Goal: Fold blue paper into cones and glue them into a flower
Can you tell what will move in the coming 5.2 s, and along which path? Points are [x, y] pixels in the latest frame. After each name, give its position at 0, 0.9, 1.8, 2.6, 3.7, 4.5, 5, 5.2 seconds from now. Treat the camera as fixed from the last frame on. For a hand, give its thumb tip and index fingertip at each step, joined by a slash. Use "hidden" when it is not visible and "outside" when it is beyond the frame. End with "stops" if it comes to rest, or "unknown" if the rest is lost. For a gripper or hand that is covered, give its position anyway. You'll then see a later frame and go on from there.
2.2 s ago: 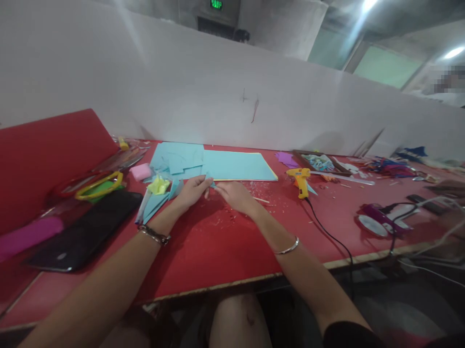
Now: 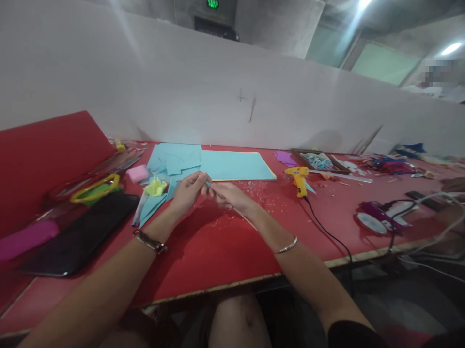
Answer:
thin wooden stick: [232, 206] [234, 207] [238, 206] [248, 187] [239, 193] stops
curled blue paper petal: hidden hidden hidden hidden [204, 177] [205, 182] [204, 182] [207, 189]
left hand: [210, 174]/[211, 182] [210, 173]/[209, 183] [198, 171]/[206, 172] [182, 186]/[182, 173] [197, 177]/[197, 162] [209, 181]/[210, 186] [211, 185]/[204, 192] [212, 186]/[206, 192]
right hand: [211, 184]/[213, 196] [212, 186]/[215, 199] [216, 182]/[218, 193] [223, 189]/[219, 187] [209, 186]/[206, 176] [214, 184]/[212, 188] [212, 189]/[214, 194] [212, 189]/[213, 194]

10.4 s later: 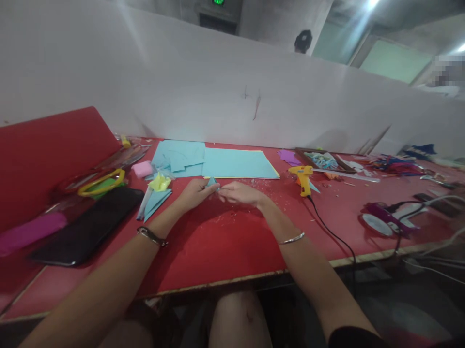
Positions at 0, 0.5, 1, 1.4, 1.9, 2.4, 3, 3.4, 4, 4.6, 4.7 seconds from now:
thin wooden stick: [240, 189] [241, 189] [243, 190] [245, 191] [244, 192] [243, 193] hidden hidden hidden [249, 177] [255, 189]
curled blue paper petal: [211, 183] [210, 181] [213, 184] [208, 181] [212, 182] [208, 181] [207, 179] [208, 179] [202, 175] [186, 168] [192, 169]
left hand: [219, 185]/[209, 197] [214, 179]/[204, 196] [219, 183]/[209, 195] [211, 176]/[199, 192] [212, 177]/[202, 190] [207, 174]/[197, 193] [206, 174]/[197, 187] [209, 174]/[198, 187] [205, 173]/[196, 189] [181, 162]/[188, 169] [189, 165]/[192, 171]
right hand: [218, 191]/[224, 202] [215, 190]/[212, 188] [214, 191]/[219, 202] [214, 189]/[210, 186] [210, 187]/[210, 198] [212, 189]/[213, 189] [208, 189]/[214, 199] [208, 186]/[216, 198] [210, 188]/[211, 198] [243, 179]/[240, 174] [241, 181]/[241, 171]

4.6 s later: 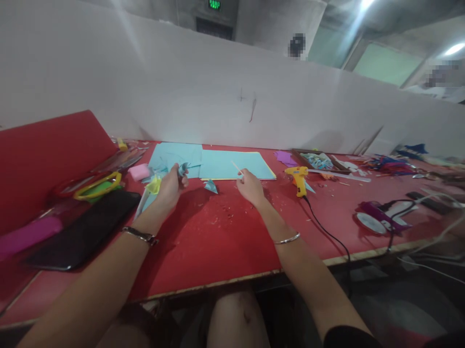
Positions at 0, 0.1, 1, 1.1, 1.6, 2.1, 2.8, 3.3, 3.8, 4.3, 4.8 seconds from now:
thin wooden stick: [246, 179] [252, 191] [249, 196] stops
curled blue paper petal: [184, 170] [189, 172] [212, 179] [212, 180] [211, 181] [210, 184] [210, 188] [212, 191] [210, 191] [212, 188] [211, 186]
left hand: [179, 165]/[186, 172] [186, 168]/[190, 173] [210, 181]/[212, 181] [212, 182]/[214, 181] [212, 184]/[216, 179] [211, 186]/[217, 184] [209, 188]/[218, 187] [210, 188]/[217, 191] [210, 186]/[216, 192] [213, 186]/[216, 191] [209, 190]/[217, 186]
right hand: [240, 180]/[237, 175] [239, 182]/[238, 173] [214, 182]/[214, 184] [214, 183]/[214, 185] [213, 184]/[213, 186] [215, 186]/[212, 187] [211, 195]/[210, 198] [212, 193]/[211, 198] [212, 193]/[211, 198] [217, 192]/[215, 196] [217, 190]/[215, 192]

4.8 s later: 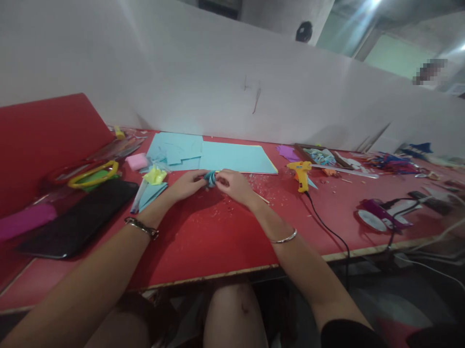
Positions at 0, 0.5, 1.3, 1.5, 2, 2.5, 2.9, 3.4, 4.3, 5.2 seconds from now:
curled blue paper petal: [211, 180] [211, 180] [211, 180] [211, 180] [211, 180] [208, 171] [205, 171] [211, 169] [208, 163] [203, 165]
curled blue paper petal: [211, 178] [212, 178] [212, 177] [216, 177] [226, 171] [224, 174] stops
left hand: [209, 182]/[216, 178] [202, 178]/[210, 174] [204, 182]/[209, 174] [201, 177]/[205, 168] [203, 175]/[204, 170] [198, 170]/[199, 171] [200, 169]/[200, 168] [203, 170]/[203, 170] [196, 164]/[196, 165] [195, 163]/[195, 165]
right hand: [217, 182]/[215, 184] [219, 179]/[216, 180] [218, 177]/[218, 179] [222, 177]/[221, 178] [230, 174]/[230, 176] [229, 176]/[228, 177] [217, 174]/[219, 165] [213, 176]/[212, 164] [221, 170]/[220, 171] [218, 172]/[216, 168]

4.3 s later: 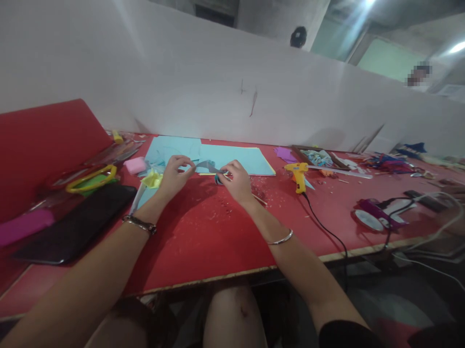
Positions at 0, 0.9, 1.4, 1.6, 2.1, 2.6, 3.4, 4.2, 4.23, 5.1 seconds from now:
curled blue paper petal: [206, 166] [201, 168] [201, 180] [201, 184] [202, 185] [203, 185] [204, 187] [208, 190] stops
curled blue paper petal: [219, 178] [220, 177] [221, 177] [220, 178] [218, 177] [217, 176] [215, 182] [214, 193] stops
right hand: [219, 173]/[218, 174] [216, 175]/[215, 171] [229, 174]/[229, 173] [226, 179]/[225, 179] [223, 180]/[221, 182] [223, 181]/[220, 181] [224, 183]/[222, 185] [221, 188]/[217, 190] stops

